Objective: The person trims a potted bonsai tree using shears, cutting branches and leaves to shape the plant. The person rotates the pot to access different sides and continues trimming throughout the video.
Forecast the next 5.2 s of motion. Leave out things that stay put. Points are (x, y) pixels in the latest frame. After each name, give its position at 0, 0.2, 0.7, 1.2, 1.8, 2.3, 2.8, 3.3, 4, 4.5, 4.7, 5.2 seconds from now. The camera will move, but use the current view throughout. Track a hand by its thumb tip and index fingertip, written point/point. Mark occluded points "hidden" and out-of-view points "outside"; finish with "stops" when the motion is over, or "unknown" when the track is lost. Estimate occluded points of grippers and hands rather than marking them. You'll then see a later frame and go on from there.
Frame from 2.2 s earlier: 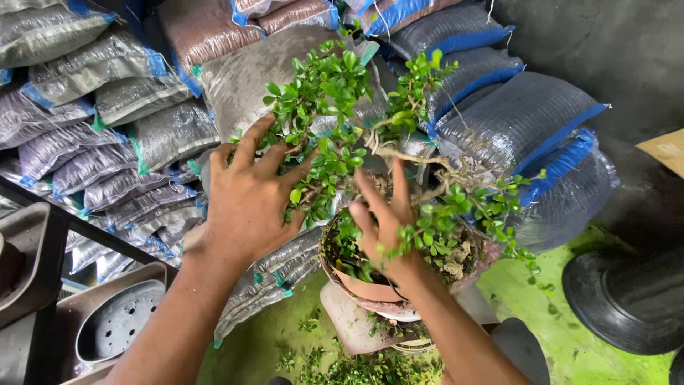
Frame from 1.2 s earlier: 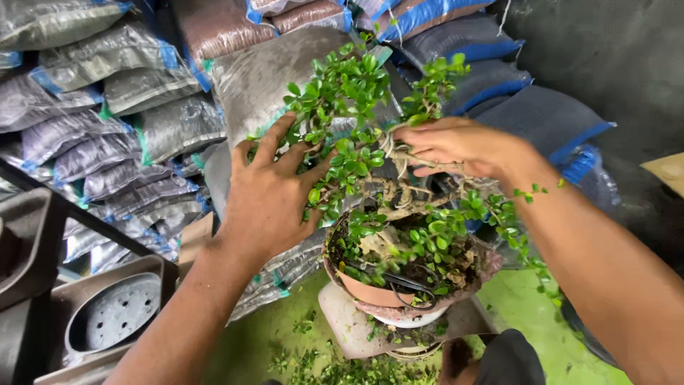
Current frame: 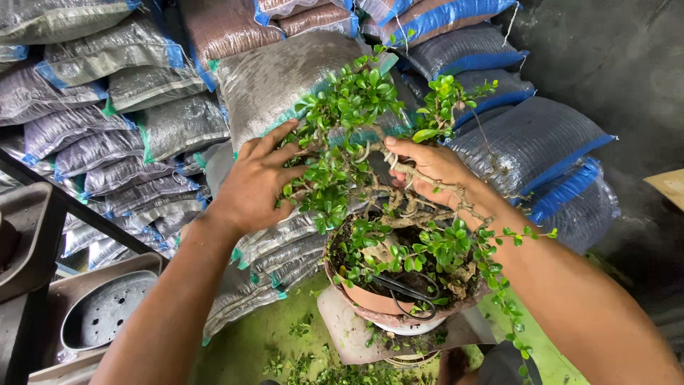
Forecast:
potted bonsai tree: (398, 209) (399, 209) (400, 209) (410, 209) (412, 212) (409, 214) (409, 215) (411, 212) (402, 214) (392, 215) (386, 211) (378, 222)
left hand: (285, 198)/(307, 176) (281, 192)/(306, 170) (301, 186)/(311, 168) (408, 189)/(406, 120) (379, 147)/(378, 143) (363, 149)/(378, 135) (365, 145)/(387, 131) (426, 167)/(415, 141) (360, 295)/(332, 243) (373, 304)/(343, 271) (386, 313)/(350, 284) (272, 223)/(290, 218)
right hand: (392, 144)/(390, 145) (393, 144)/(391, 148) (386, 136)/(390, 153) (395, 143)/(384, 144) (396, 138)/(396, 163) (399, 151)/(394, 174) (391, 149)/(395, 173) (402, 148)/(396, 165) (426, 143)/(419, 125) (402, 153)/(388, 125) (406, 156)/(381, 132) (418, 170)/(370, 136)

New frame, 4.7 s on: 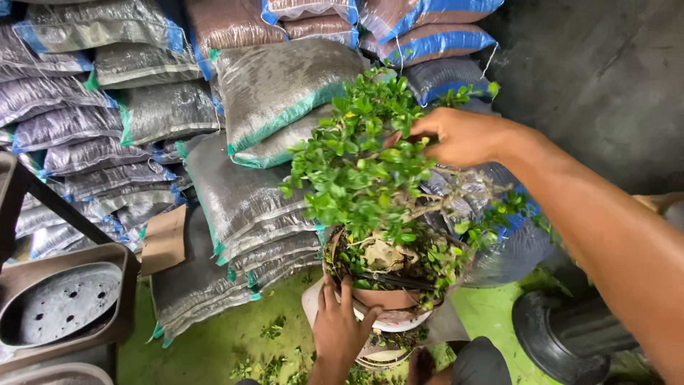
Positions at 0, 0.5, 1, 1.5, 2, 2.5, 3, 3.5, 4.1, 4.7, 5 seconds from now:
left hand: (382, 306)/(346, 278) (308, 204)/(313, 205) (312, 189)/(325, 183) (313, 179)/(315, 172) (326, 161)/(330, 157) (321, 171)/(332, 170) (315, 172)/(330, 176) (322, 164)/(334, 165) (301, 148)/(320, 154) (334, 156)/(311, 170) (326, 168)/(309, 180)
right hand: (425, 158)/(400, 135) (434, 171)/(394, 136) (408, 171)/(390, 150) (398, 165)/(382, 150) (408, 154)/(389, 142) (392, 146)/(405, 127) (383, 141)/(394, 132) (414, 152)/(392, 144) (402, 159)/(386, 139) (403, 137)/(406, 116) (392, 141)/(406, 144)

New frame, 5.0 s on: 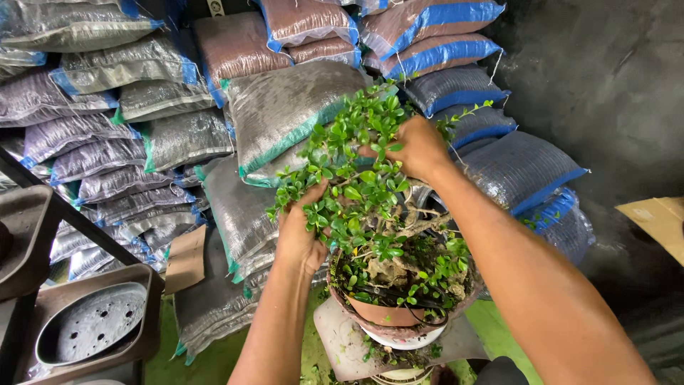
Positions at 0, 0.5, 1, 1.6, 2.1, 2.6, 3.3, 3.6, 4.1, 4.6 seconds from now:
potted bonsai tree: (391, 225) (398, 223) (395, 226) (394, 225) (411, 225) (407, 222) (401, 223) (399, 223) (397, 224) (393, 223)
left hand: (318, 190)/(307, 201) (322, 182)/(317, 192) (326, 186)/(318, 195) (315, 197)/(291, 225) (402, 209)/(370, 162) (377, 218)/(360, 162) (338, 191)/(352, 173) (332, 188)/(354, 171) (324, 186)/(354, 171) (318, 191)/(354, 170)
right hand: (389, 157)/(403, 159) (385, 154)/(381, 157) (349, 154)/(359, 158) (382, 162)/(381, 166) (401, 154)/(394, 139) (390, 180)/(401, 164) (393, 179)/(394, 160) (392, 187)/(395, 172) (387, 184)/(387, 171) (386, 183)/(386, 166)

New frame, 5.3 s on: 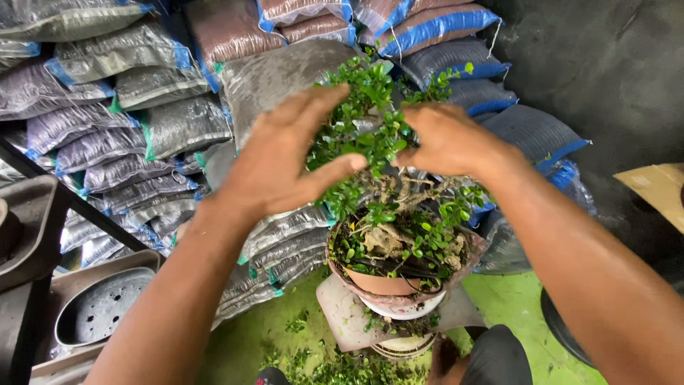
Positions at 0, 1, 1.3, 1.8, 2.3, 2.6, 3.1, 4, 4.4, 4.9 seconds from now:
left hand: (357, 161)/(344, 90) (339, 272)/(321, 258) (391, 315)/(373, 268) (393, 318)/(386, 276) (393, 316)/(386, 281) (393, 316)/(385, 283) (392, 315)/(385, 283) (389, 310)/(385, 282) (392, 313)/(385, 283) (395, 311)/(394, 294)
right hand: (397, 165)/(392, 122) (397, 140)/(406, 151) (413, 113)/(403, 109) (371, 123)/(407, 98) (349, 102)/(387, 107) (413, 112)/(411, 117) (389, 97)/(417, 111) (403, 111)/(408, 116) (421, 98)/(427, 91) (364, 129)/(385, 111)

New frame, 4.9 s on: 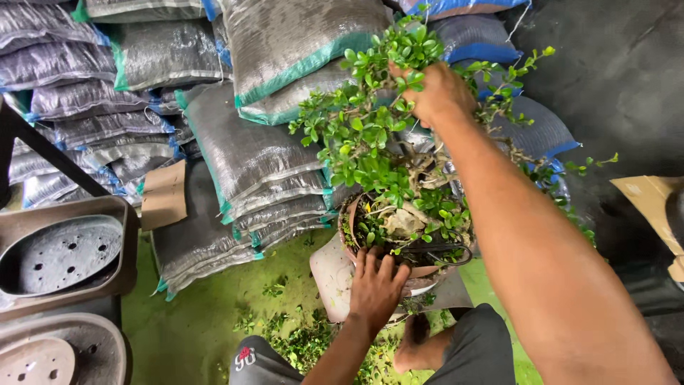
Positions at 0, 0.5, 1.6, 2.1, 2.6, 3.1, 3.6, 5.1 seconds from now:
potted bonsai tree: (413, 182) (410, 181) (451, 184) (473, 185) (504, 190) (423, 184) (419, 183) (443, 184)
left hand: (401, 288)/(402, 272) (399, 284)/(402, 269) (433, 152)/(422, 125) (444, 154)/(425, 118) (401, 238)/(348, 192) (389, 246)/(373, 223) (397, 252)/(383, 239) (408, 249)/(419, 240)
right hand: (402, 95)/(427, 78) (394, 98)/(418, 99) (473, 61)/(487, 78) (541, 328)/(528, 312) (446, 343)/(447, 347) (442, 359)/(439, 361) (442, 360)/(438, 359) (436, 272)/(439, 263)

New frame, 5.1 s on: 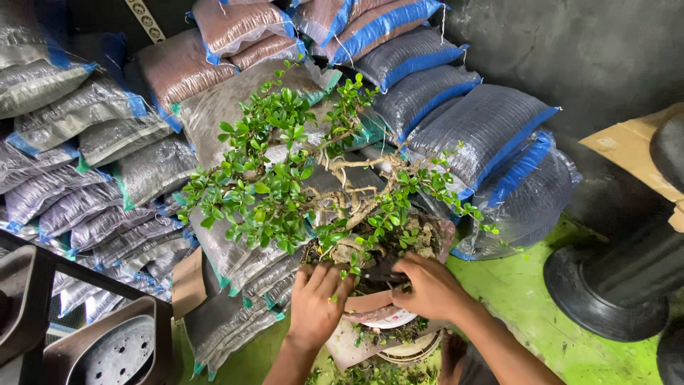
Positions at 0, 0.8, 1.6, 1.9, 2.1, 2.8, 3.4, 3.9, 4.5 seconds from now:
black bonsai shears: (389, 277) (456, 302) (489, 186) (471, 155) (447, 154) (429, 149) (422, 142) (425, 144) (434, 144)
left hand: (349, 281)/(350, 271) (336, 147)/(333, 134) (344, 141)/(328, 107) (341, 142)/(329, 113) (336, 140)/(309, 93) (335, 133)/(313, 99) (337, 139)/(314, 101) (336, 138)/(315, 100) (337, 145)/(326, 116)
right hand: (395, 295)/(398, 285) (454, 314)/(455, 312) (503, 215)/(492, 204) (463, 196)/(496, 152) (450, 185)/(469, 145) (437, 161)/(443, 150) (433, 156)/(449, 157) (427, 163)/(449, 163) (422, 155)/(452, 167)

